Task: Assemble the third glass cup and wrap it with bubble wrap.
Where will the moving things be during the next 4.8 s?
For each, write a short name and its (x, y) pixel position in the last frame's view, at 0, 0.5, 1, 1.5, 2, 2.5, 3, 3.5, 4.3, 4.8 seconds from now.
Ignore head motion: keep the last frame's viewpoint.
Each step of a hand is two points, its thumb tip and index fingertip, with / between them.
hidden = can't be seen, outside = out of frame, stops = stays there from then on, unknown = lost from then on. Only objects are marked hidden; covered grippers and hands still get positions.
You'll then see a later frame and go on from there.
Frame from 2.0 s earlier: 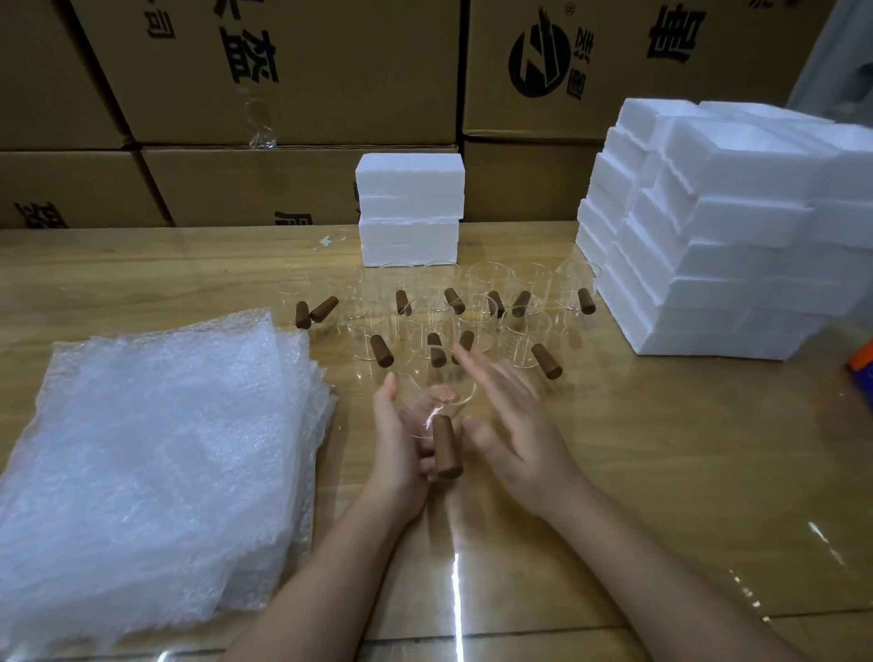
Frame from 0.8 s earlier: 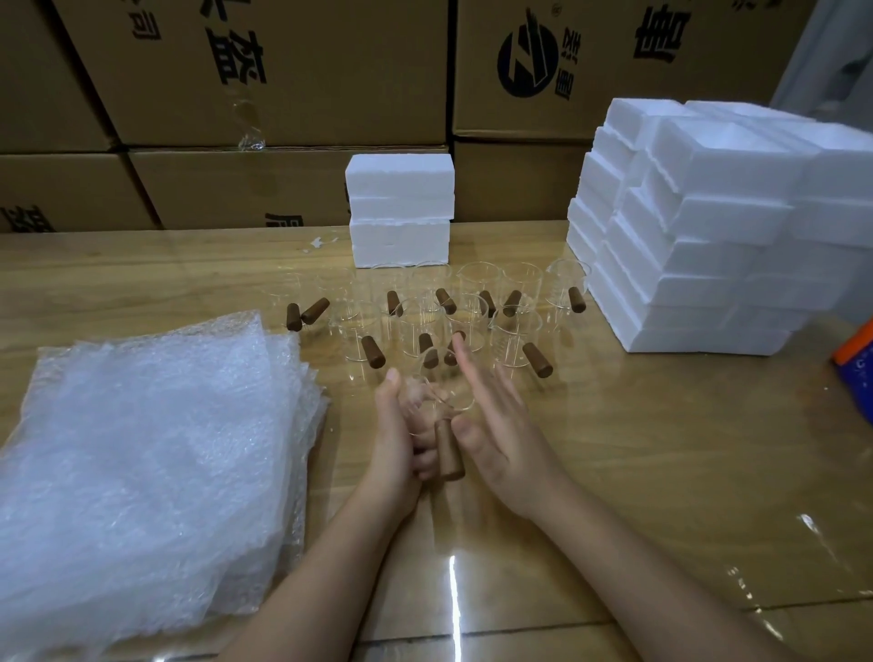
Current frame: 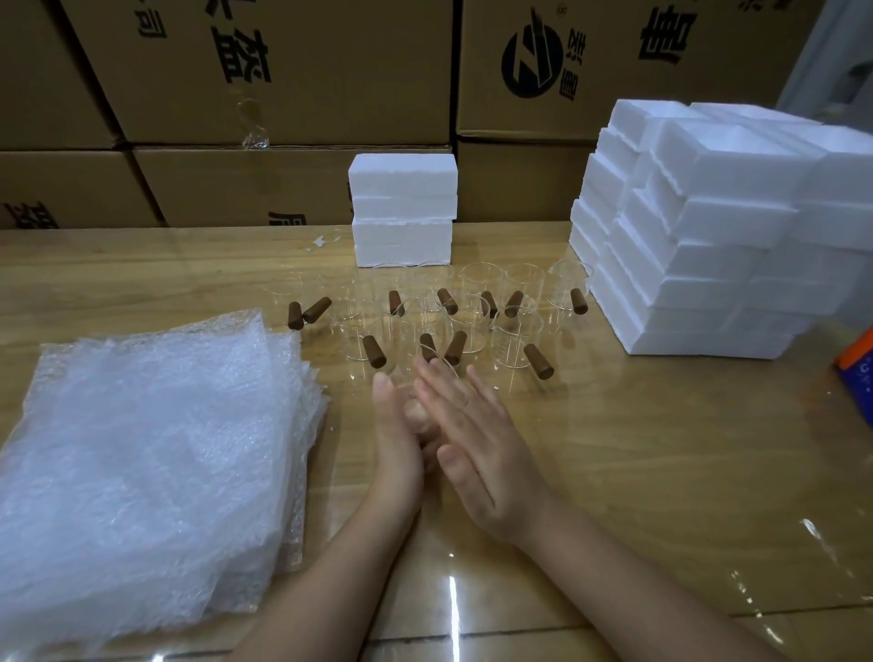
glass cup with wooden handle: (420, 407) (452, 407) (414, 403) (420, 398) (449, 405) (444, 435) (474, 409) (467, 411) (452, 422) (443, 423)
left hand: (386, 372)/(467, 384) (450, 387)/(460, 411) (367, 377)/(422, 399) (403, 370)/(446, 377) (433, 385)/(461, 408) (438, 388)/(438, 355) (485, 416)/(452, 352) (479, 408)/(451, 351) (443, 385)/(467, 394) (429, 394)/(456, 401)
right hand: (437, 419)/(419, 370) (468, 380)/(459, 333) (432, 417)/(434, 354) (430, 422)/(429, 362) (451, 396)/(453, 345) (443, 411)/(437, 392) (492, 377)/(471, 378) (484, 387)/(461, 384) (445, 424)/(452, 380) (445, 416)/(442, 381)

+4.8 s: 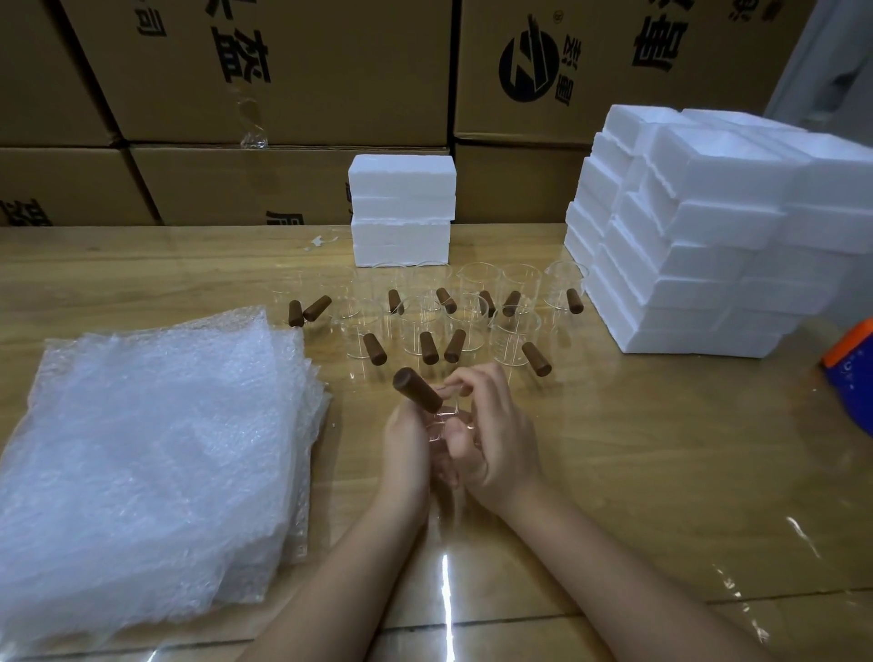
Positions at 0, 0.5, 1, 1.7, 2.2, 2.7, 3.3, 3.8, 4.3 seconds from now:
glass cup with wooden handle: (445, 418) (434, 392) (424, 394) (466, 440) (465, 412) (445, 418) (458, 403) (468, 403) (468, 404)
bubble wrap bag: (172, 433) (172, 433) (172, 433) (172, 433) (172, 433) (172, 433) (172, 433) (172, 433) (168, 363)
left hand: (430, 390)/(457, 397) (433, 385)/(433, 382) (381, 368)/(438, 378) (425, 374)/(473, 418) (490, 432)/(454, 357) (437, 383)/(444, 396) (488, 444)/(448, 356) (404, 378)/(393, 348) (206, 400)/(226, 431)
right hand: (448, 411)/(444, 376) (456, 369)/(417, 382) (416, 402)/(440, 352) (486, 364)/(500, 383) (517, 355)/(505, 404) (468, 383)/(477, 407) (485, 379)/(484, 399) (509, 365)/(518, 408) (511, 371)/(512, 408)

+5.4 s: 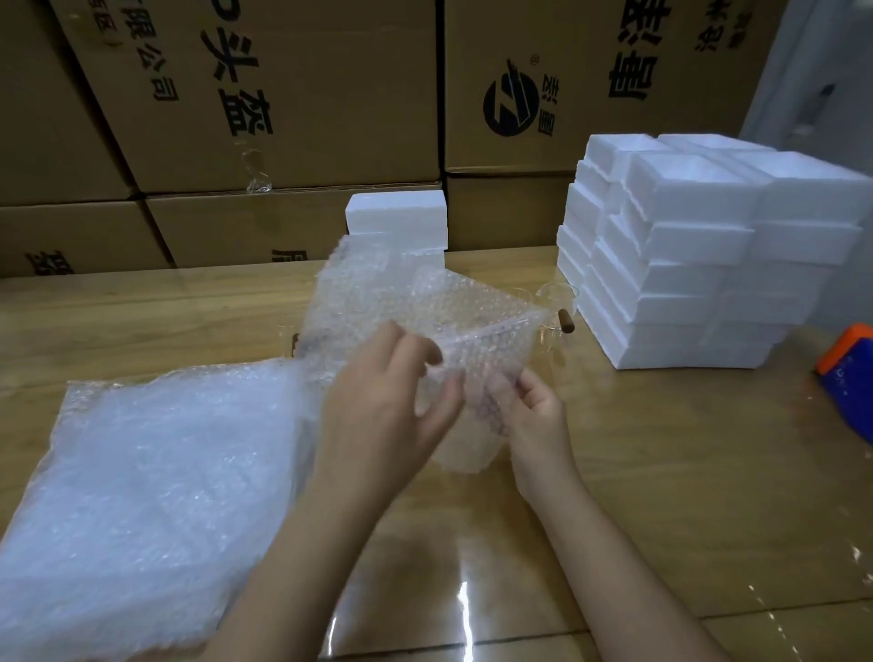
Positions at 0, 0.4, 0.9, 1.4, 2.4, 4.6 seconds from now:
glass cup with wooden handle: hidden hidden (463, 442) (463, 442) (517, 338) hidden
bubble wrap bag: (416, 334) (442, 355) (442, 372) (434, 373) (417, 380) hidden
left hand: (455, 366)/(431, 359) (462, 435)/(449, 390) (382, 386)/(394, 401) (376, 401)/(397, 395) (386, 407)/(364, 355) unknown
right hand: (479, 371)/(477, 377) (464, 393)/(470, 401) (488, 390)/(497, 407) (504, 360)/(498, 371) (528, 370)/(519, 366) unknown

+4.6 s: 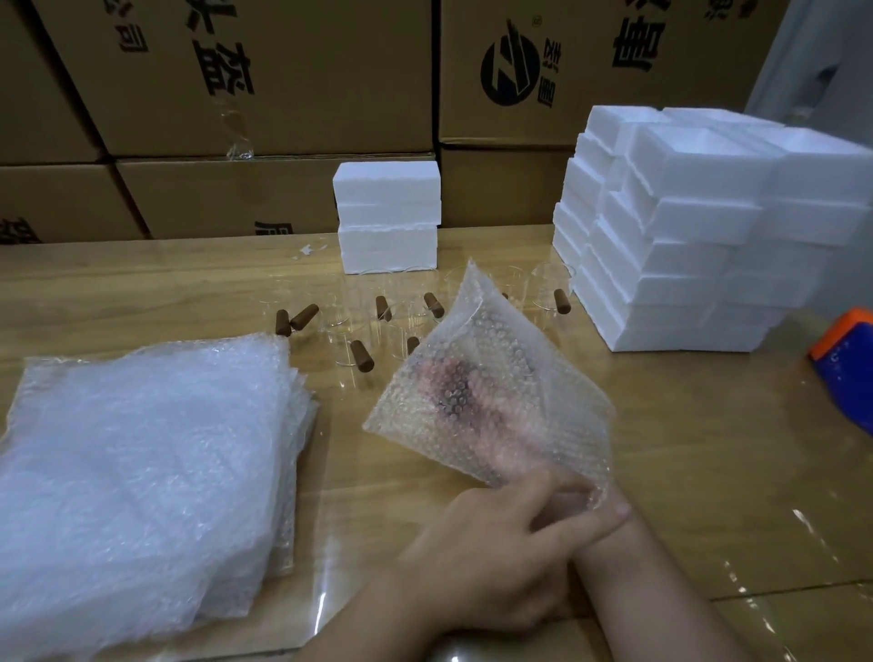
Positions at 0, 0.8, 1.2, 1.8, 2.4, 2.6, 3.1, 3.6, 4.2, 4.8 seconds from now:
glass cup with wooden handle: hidden (417, 404) (391, 420) (412, 430) (443, 424) (450, 421) (406, 417) (461, 417) (404, 405) (454, 410)
bubble wrap bag: hidden (478, 423) (437, 411) (443, 450) (446, 448) (454, 440) (420, 439) (466, 428) (404, 409) (454, 410)

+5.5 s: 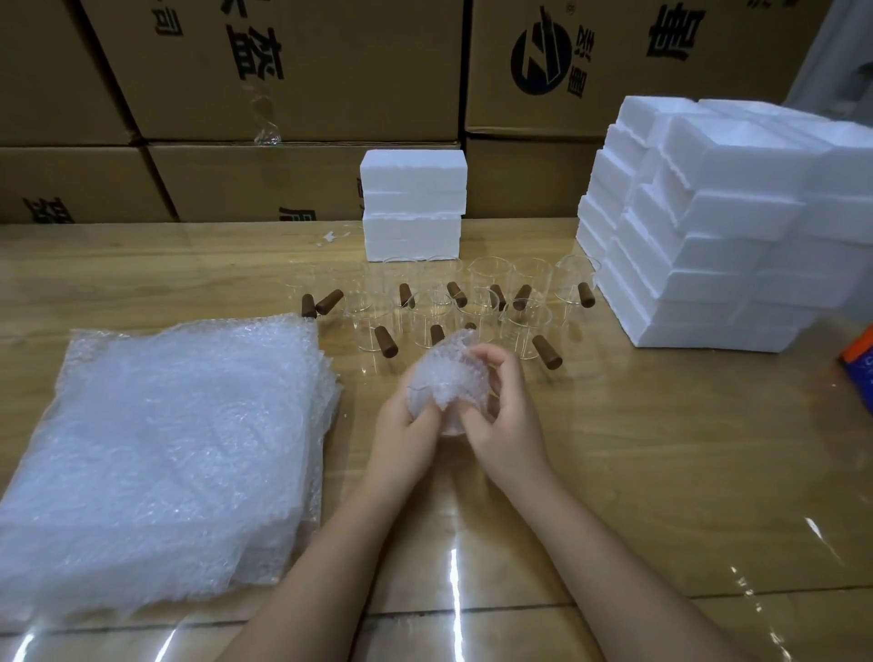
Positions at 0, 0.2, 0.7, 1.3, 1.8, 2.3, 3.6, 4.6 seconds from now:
glass cup with wooden handle: (450, 385) (443, 382) (481, 388) (487, 388) (483, 389) (452, 388) (455, 395) (455, 408)
bubble wrap bag: (450, 382) (443, 381) (481, 386) (486, 388) (483, 388) (452, 387) (455, 393) (455, 408)
left hand: (437, 400)/(446, 360) (441, 399)/(440, 359) (481, 413)/(454, 344) (457, 419)/(442, 443) (480, 409)/(465, 347) (431, 403)/(447, 359) (434, 410)/(433, 367) (489, 434)/(449, 376)
right hand: (453, 401)/(464, 349) (428, 409)/(454, 340) (486, 399)/(495, 355) (493, 377)/(492, 345) (490, 386)/(492, 349) (443, 405)/(463, 351) (470, 410)/(467, 356) (472, 369)/(461, 358)

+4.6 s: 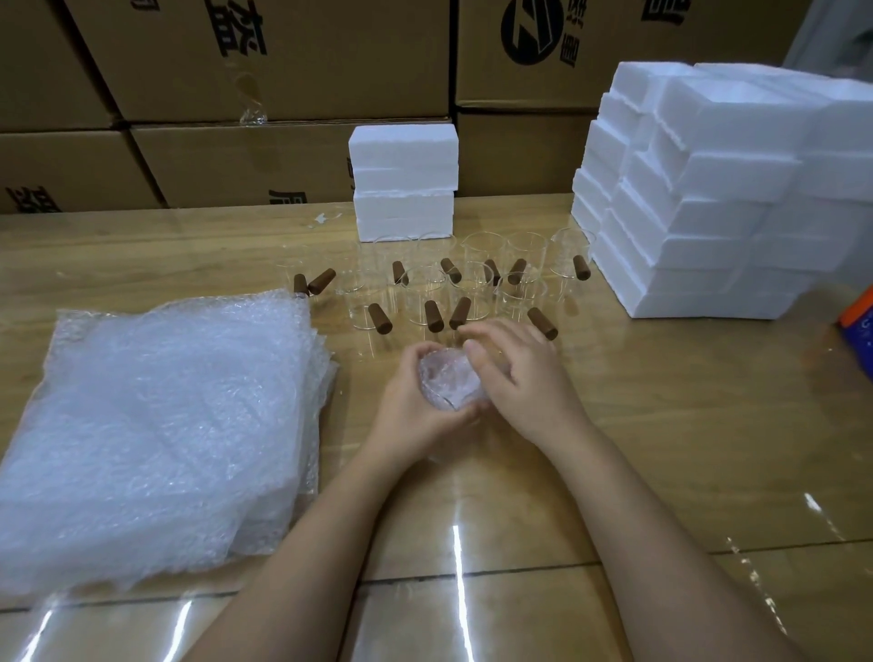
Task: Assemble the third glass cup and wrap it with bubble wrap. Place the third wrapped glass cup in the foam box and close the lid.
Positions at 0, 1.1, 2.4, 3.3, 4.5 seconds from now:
glass cup with wooden handle: (450, 379) (445, 387) (469, 385) (471, 336) (452, 372)
bubble wrap bag: (450, 379) (444, 387) (466, 387) (471, 336) (445, 372)
white foam box tray: (733, 116) (733, 116) (719, 63) (492, 405) (489, 405)
white foam box lid: (726, 176) (726, 176) (726, 176) (726, 176) (711, 149)
left hand: (485, 405)/(444, 348) (475, 406)/(444, 351) (466, 397)/(459, 393) (475, 366)/(459, 364) (455, 396)/(410, 338)
right hand: (466, 339)/(455, 330) (448, 357)/(431, 373) (713, 108)/(748, 57) (552, 427)/(542, 420) (708, 196)/(732, 110)

